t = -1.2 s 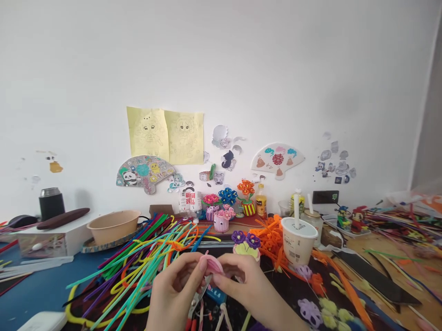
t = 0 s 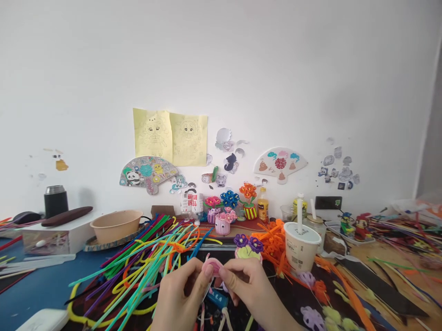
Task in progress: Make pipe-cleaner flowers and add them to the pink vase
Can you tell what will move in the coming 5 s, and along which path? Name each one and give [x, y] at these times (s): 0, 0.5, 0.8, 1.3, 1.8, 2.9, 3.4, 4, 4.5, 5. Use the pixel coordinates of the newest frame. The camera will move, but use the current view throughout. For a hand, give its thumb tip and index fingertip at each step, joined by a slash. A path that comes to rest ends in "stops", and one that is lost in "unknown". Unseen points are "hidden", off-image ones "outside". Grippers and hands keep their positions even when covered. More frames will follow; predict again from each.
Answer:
pink pipe-cleaner petal: [212, 267] [209, 267] [210, 265] [204, 267] [205, 271] [204, 262] [217, 256] [212, 252] [208, 257] [209, 247]
left hand: [214, 268]/[209, 293] [215, 269]/[203, 293] [218, 268]/[208, 291] [208, 261]/[203, 284] [210, 262]/[197, 289] [207, 250]/[198, 276] [226, 252]/[217, 277] [223, 247]/[218, 274] [214, 247]/[207, 277] [219, 247]/[216, 262]
right hand: [217, 270]/[217, 296] [215, 268]/[221, 298] [216, 265]/[218, 293] [217, 273]/[213, 291] [217, 279]/[218, 303] [206, 281]/[201, 292] [216, 269]/[218, 288] [217, 264]/[215, 281] [209, 268]/[210, 273] [217, 260]/[217, 277]

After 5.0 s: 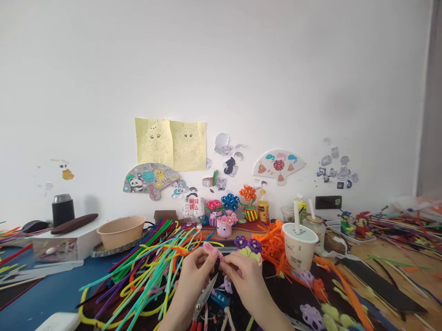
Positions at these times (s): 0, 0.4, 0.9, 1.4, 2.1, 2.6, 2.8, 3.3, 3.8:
pink pipe-cleaner petal: [210, 249] [207, 250] [213, 252] [222, 253] [199, 255] [200, 251] [198, 250] [197, 250] [188, 248]
pink vase with dark purple flowers: [251, 258] [251, 258] [249, 270] [247, 270] [228, 273] [227, 276] [234, 265] [244, 268] [247, 269]
left hand: [220, 249]/[217, 263] [222, 253]/[219, 257] [227, 253]/[227, 260] [235, 261]/[231, 269] [212, 248]/[212, 249] [213, 248]/[215, 261] [210, 246]/[214, 252] [210, 246]/[213, 252] [200, 242]/[202, 245]
right hand: [218, 261]/[218, 277] [233, 255]/[232, 260] [246, 273]/[252, 235] [247, 272]/[250, 241] [227, 283]/[228, 249] [227, 285]/[227, 251] [235, 273]/[238, 249] [247, 273]/[247, 245] [258, 256]/[261, 223]

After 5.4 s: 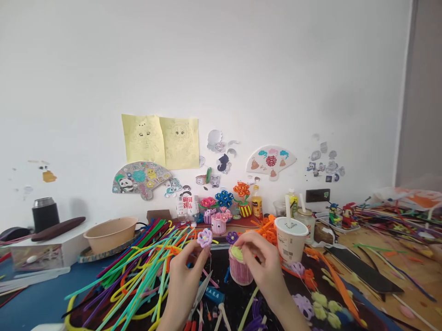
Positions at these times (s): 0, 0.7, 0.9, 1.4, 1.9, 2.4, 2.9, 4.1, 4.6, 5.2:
pink vase with dark purple flowers: [240, 266] [239, 260] [239, 258] [228, 260] [234, 253] [233, 253] [233, 263] [224, 275] [220, 300] [220, 294]
lavender pipe-cleaner flower: [204, 238] [208, 222] [214, 212] [169, 225] [221, 256] [228, 261] [229, 256] [220, 249] [207, 252] [214, 250]
left hand: [209, 247]/[208, 253] [215, 233]/[214, 234] [218, 222]/[217, 224] [186, 228]/[179, 229] [220, 255]/[228, 255] [220, 258]/[233, 258] [219, 258]/[226, 270] [215, 254]/[214, 267] [215, 268]/[204, 276] [217, 272]/[221, 273]

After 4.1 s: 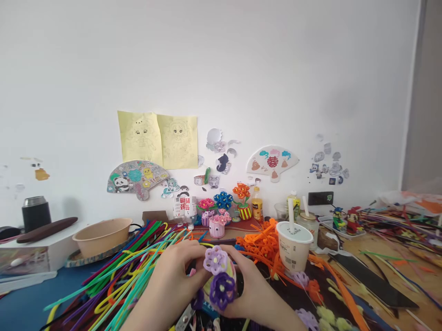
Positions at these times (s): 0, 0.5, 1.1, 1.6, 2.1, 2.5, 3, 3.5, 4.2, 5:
pink vase with dark purple flowers: [220, 289] [215, 320] [215, 313] [216, 310] [216, 307] [216, 305] [216, 302] [226, 278] [230, 278] [230, 278]
lavender pipe-cleaner flower: [215, 260] [200, 265] [208, 262] [210, 250] [212, 252] [213, 249] [214, 245] [229, 241] stops
lavender pipe-cleaner flower: [307, 318] [307, 318] [307, 318] [307, 318] [307, 318] [307, 318] [307, 318] [307, 318] [307, 318] [295, 275]
left hand: [210, 265]/[208, 279] [209, 283]/[196, 292] [211, 286]/[216, 288] [211, 269]/[214, 273] [214, 270]/[216, 273] [210, 271]/[218, 270] [209, 265]/[221, 267] [200, 248]/[204, 249] [208, 256]/[211, 258] [200, 243]/[202, 248]
right hand: [218, 317]/[212, 255] outside/[202, 275] outside/[205, 274] outside/[210, 266] outside/[212, 262] [222, 330]/[211, 262] [222, 325]/[212, 260] [225, 290]/[225, 251] [269, 277]/[264, 237] [335, 278]/[328, 273]

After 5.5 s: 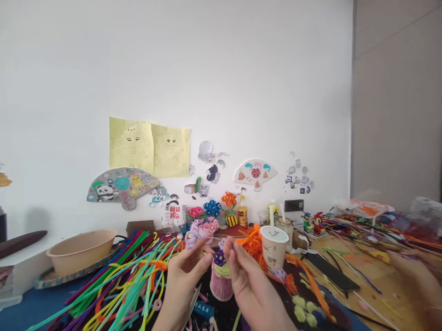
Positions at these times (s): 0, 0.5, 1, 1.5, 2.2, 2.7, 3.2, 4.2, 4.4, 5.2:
lavender pipe-cleaner flower: [223, 245] [223, 245] [223, 245] [222, 244] [213, 245] [215, 243] stops
lavender pipe-cleaner flower: [193, 238] [171, 235] [183, 235] [179, 236] [194, 239] [198, 240] [207, 247] [209, 243] [208, 245] [205, 246]
left hand: [213, 255]/[211, 247] [190, 245]/[190, 242] [196, 248]/[196, 247] [191, 244]/[190, 249] [205, 251]/[198, 270] [208, 253]/[205, 263] [204, 263]/[199, 279] [203, 266]/[210, 265] [204, 267]/[206, 277] [208, 262]/[211, 266]
right hand: [238, 251]/[235, 243] [211, 257]/[208, 259] [240, 275]/[246, 274] [222, 292]/[224, 264] [214, 298]/[217, 260] [216, 298]/[217, 260] [216, 301]/[218, 262] [215, 298]/[219, 261] stops

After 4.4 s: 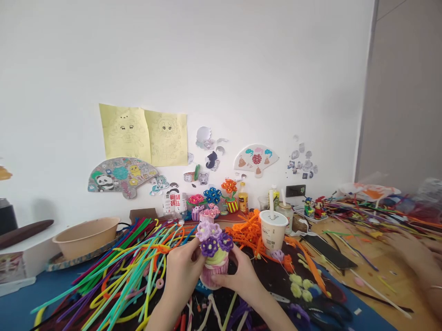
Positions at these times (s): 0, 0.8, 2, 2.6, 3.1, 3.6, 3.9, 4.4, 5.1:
pink vase with dark purple flowers: [215, 268] [215, 268] [216, 266] [226, 260] stops
lavender pipe-cleaner flower: [214, 230] [214, 230] [216, 229] [225, 231] stops
lavender pipe-cleaner flower: [204, 231] [200, 232] [205, 228] [215, 232] [213, 229] [213, 231] [216, 234] [216, 231] [217, 229]
left hand: [201, 251]/[202, 260] [203, 246]/[207, 250] [205, 248]/[206, 248] [205, 248]/[209, 247] [202, 248]/[206, 248] [218, 245]/[218, 247] stops
right hand: [211, 279]/[215, 246] [212, 277]/[216, 244] [212, 277]/[216, 244] [224, 270]/[226, 243] [268, 260]/[266, 238] [300, 272]/[295, 269] [289, 273]/[283, 269] [277, 283]/[269, 281] [290, 286]/[281, 284]

